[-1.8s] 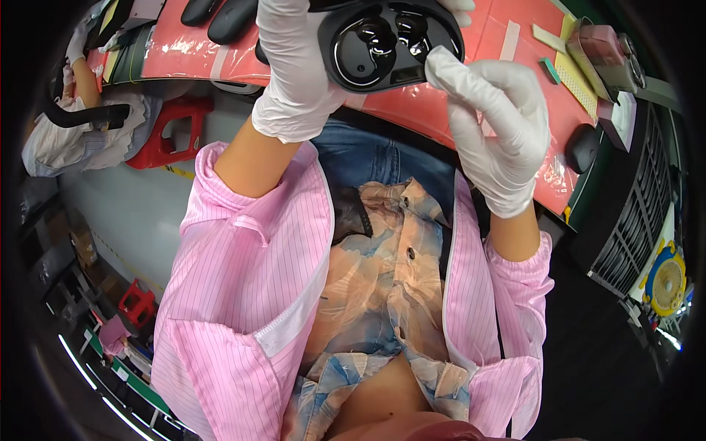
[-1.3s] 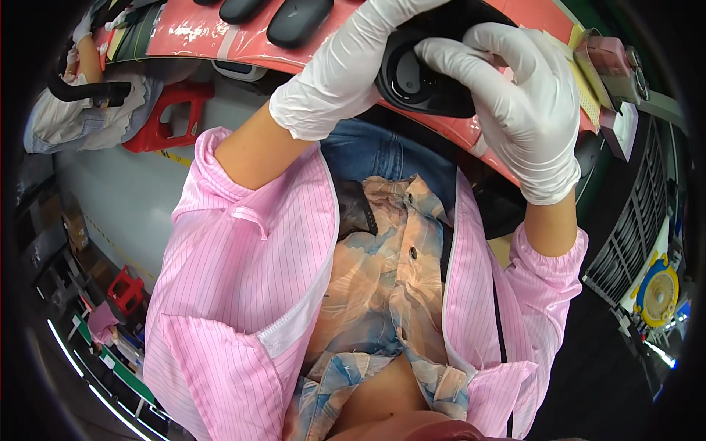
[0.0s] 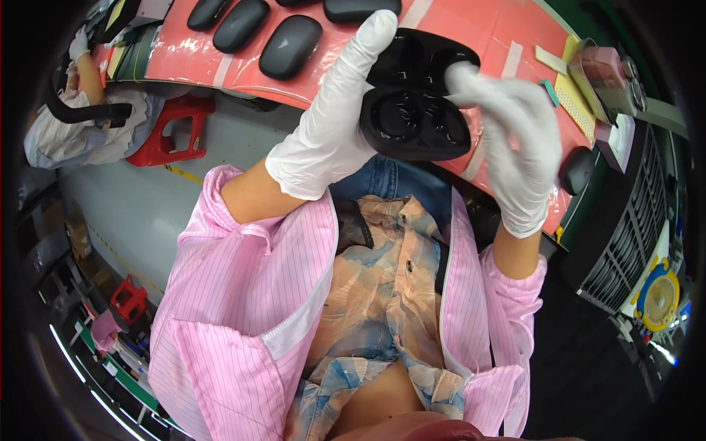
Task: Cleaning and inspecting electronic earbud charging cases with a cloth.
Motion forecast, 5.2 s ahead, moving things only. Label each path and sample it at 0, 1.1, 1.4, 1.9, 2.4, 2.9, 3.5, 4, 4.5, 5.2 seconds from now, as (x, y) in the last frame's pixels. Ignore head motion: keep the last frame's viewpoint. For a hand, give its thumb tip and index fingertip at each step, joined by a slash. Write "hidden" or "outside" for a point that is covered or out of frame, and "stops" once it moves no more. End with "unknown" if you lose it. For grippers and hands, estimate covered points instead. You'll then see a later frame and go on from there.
black earbud charging case: (419, 97) (430, 119) (442, 108) (443, 113) (444, 109) (459, 108) (436, 125) (438, 117) (446, 120) (429, 96)
small white cleaning cloth: (460, 79) (478, 96) (502, 112) (486, 101) (454, 104) (437, 117) (469, 75) (511, 83) (504, 71) (490, 133)
left hand: (371, 13)/(449, 53) (420, 82)/(455, 103) (428, 82)/(449, 85) (425, 91)/(463, 123) (433, 125)/(454, 55) (480, 127)/(456, 44) (422, 76)/(456, 93) (395, 49)/(454, 82) (396, 49)/(453, 66) (405, 59)/(430, 62)
right hand: (479, 114)/(465, 93) (482, 119)/(483, 95) (514, 120)/(507, 97) (487, 123)/(492, 100) (465, 134)/(459, 105) (457, 137)/(449, 105) (485, 111)/(477, 78) (508, 120)/(504, 87) (491, 115)/(486, 82) (489, 149)/(487, 125)

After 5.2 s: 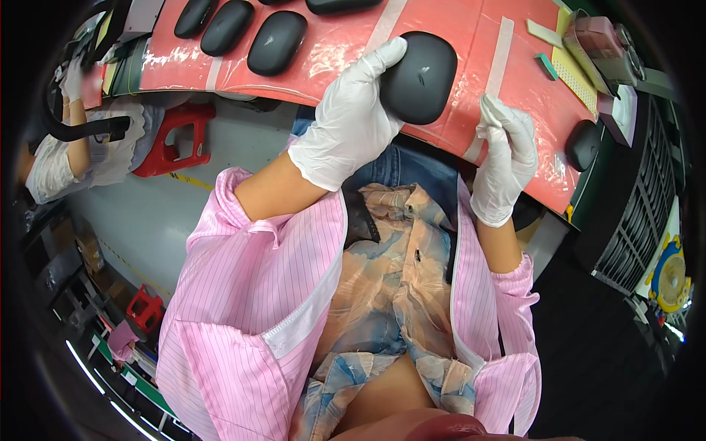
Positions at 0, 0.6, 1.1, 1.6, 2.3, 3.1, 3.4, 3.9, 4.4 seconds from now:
black earbud charging case: (419, 77) (396, 83) (412, 78) (471, 110) (566, 142) hidden hidden hidden hidden
small white cleaning cloth: (488, 110) (400, 61) (402, 143) (514, 92) stops
left hand: (389, 42)/(416, 43) (363, 22)/(440, 47) (375, 19)/(456, 41) (482, 94)/(480, 57) (478, 112)/(480, 92) (486, 135)/(496, 123) (504, 126)/(528, 108) unknown
right hand: (488, 127)/(483, 102) (440, 92)/(410, 68) (436, 149)/(407, 140) (461, 141)/(503, 97) (566, 162)/(577, 153) (628, 267)/(633, 271) (629, 269)/(637, 275) (495, 140)/(544, 130) (479, 140)/(506, 131)

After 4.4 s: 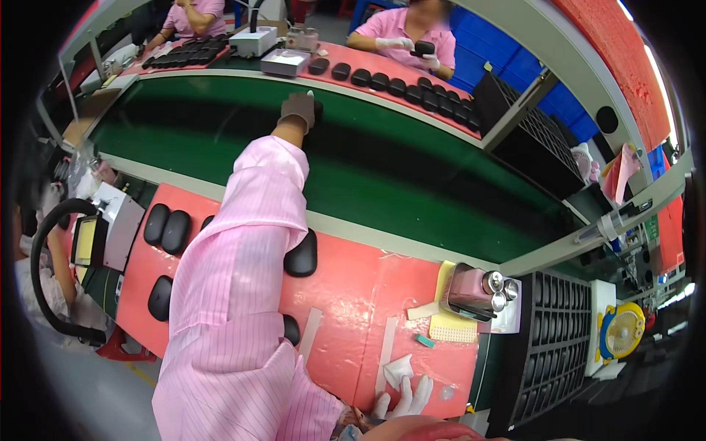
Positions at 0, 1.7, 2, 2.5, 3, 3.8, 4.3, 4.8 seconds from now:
small white cleaning cloth: (398, 370) (398, 370) (398, 370) (398, 370) (402, 365) (499, 273) (394, 359) (334, 420)
black earbud charging case: (313, 109) (368, 406) (374, 405) (330, 435) (157, 353) (153, 387) (266, 424) (300, 430)
left hand: (312, 113)/(309, 96) (362, 432)/(358, 398) (366, 432)/(361, 394) (261, 423)/(361, 402) (131, 352)/(155, 340) (120, 374)/(155, 357) (212, 440)/(283, 371) outside/(320, 382)
right hand: (384, 393)/(404, 380) (389, 435)/(405, 419) (413, 414)/(410, 415) (447, 394)/(452, 380) (409, 367)/(405, 356) (505, 273)/(508, 261) (419, 361)/(409, 350) (352, 415)/(332, 419)

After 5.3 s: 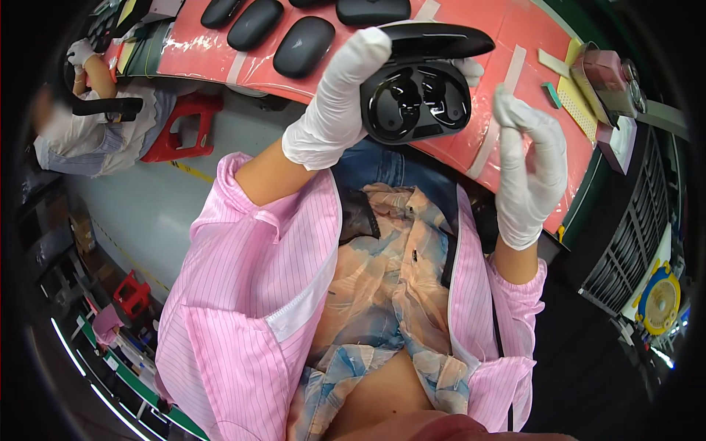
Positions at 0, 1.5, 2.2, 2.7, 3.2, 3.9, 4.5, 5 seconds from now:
small white cleaning cloth: (503, 106) (494, 113) (463, 101) (510, 82) (436, 95) (439, 79) (449, 85) (467, 85)
black earbud charging case: (419, 86) (419, 90) (422, 113) (413, 97) (422, 112) (203, 100) (190, 117) (336, 90)
left hand: (378, 27)/(465, 43) (351, 14)/(452, 39) (398, 45)/(450, 81) (367, 36)/(440, 73) (385, 39)/(442, 71) (177, 107)/(200, 92) (153, 127)/(181, 99) (265, 49)/(339, 38)
right hand: (492, 130)/(488, 113) (495, 128)/(491, 112) (491, 119)/(471, 101) (505, 107)/(498, 87) (464, 106)/(455, 89) (452, 94)/(440, 74) (462, 99)/(451, 78) (474, 103)/(468, 86)

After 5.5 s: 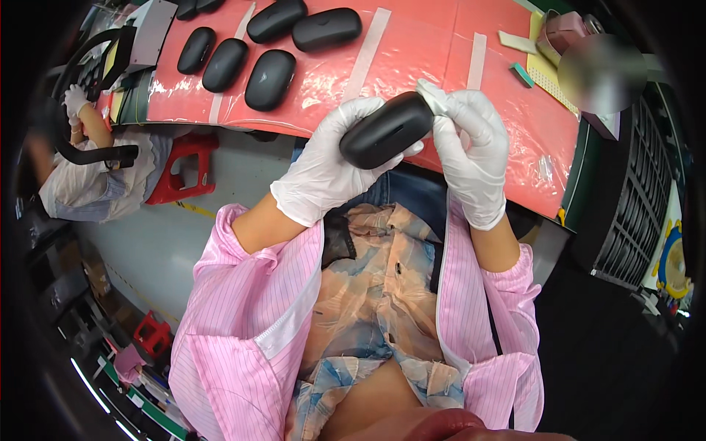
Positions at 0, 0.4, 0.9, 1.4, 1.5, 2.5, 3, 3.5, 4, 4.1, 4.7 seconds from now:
small white cleaning cloth: (431, 97) (434, 109) (436, 121) (430, 100) (432, 113) (378, 148) (400, 20) (395, 84) (429, 78) (444, 64) (452, 98)
black earbud charging case: (386, 130) (386, 116) (387, 138) (389, 126) (379, 118) (367, 84) (368, 92) (370, 105) (385, 109) (386, 109) (388, 97)
left hand: (364, 97)/(403, 107) (396, 140)/(372, 60) (406, 143)/(381, 64) (408, 140)/(389, 68) (412, 144)/(396, 71) (317, 55)/(360, 49) (324, 38)/(396, 58) (332, 51)/(410, 60) (353, 52)/(420, 67) (352, 50)/(424, 65) (370, 61)/(404, 51)
right hand: (438, 119)/(426, 89) (440, 114)/(422, 93) (414, 133)/(403, 105) (424, 134)/(419, 107) (436, 123)/(427, 99) (394, 152)/(375, 139) (422, 57)/(399, 33) (436, 101)/(402, 76) (454, 94)/(430, 68) (455, 92)/(433, 65) (445, 143)/(455, 96)

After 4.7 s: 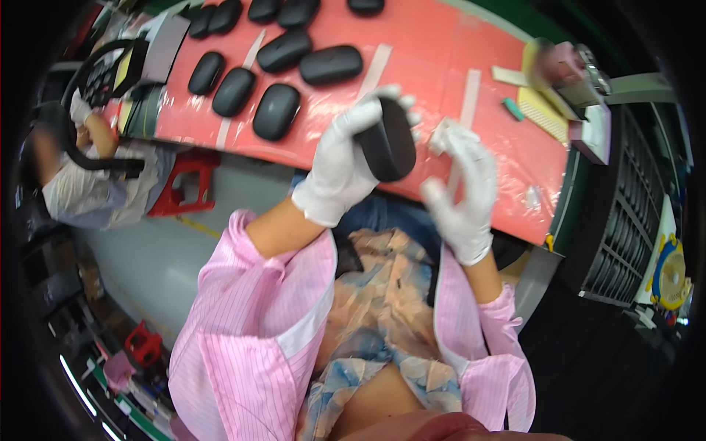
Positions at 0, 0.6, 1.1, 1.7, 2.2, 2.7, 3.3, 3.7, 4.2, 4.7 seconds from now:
small white cleaning cloth: (445, 137) (457, 140) (457, 140) (457, 140) (457, 140) (457, 140) (457, 140) (431, 133) (435, 137) hidden
black earbud charging case: (385, 139) (553, 162) (562, 169) (562, 169) (562, 169) (562, 169) (562, 169) (562, 169) hidden hidden
black earbud charging case: (366, 4) (366, 4) (430, 42) (430, 162) (441, 168) (450, 163) (394, 183) (246, 197) (189, 147) (187, 142)
left hand: (370, 102)/(402, 91) (422, 5)/outside (418, 56)/(426, 23) (431, 200)/(421, 122) (431, 214)/(428, 137) (437, 212)/(434, 140) (344, 123)/(432, 158) (199, 188)/(266, 162) (163, 154)/(176, 143) (164, 147)/(183, 139)
right hand: (437, 178)/(447, 135) (563, 171)/(576, 158) (502, 158)/(528, 123) (439, 185)/(443, 121) (457, 185)/(456, 130) (492, 188)/(489, 183) (520, 191)/(525, 174) (445, 141)/(441, 128) (448, 142)/(444, 125) (436, 133)/(429, 126)

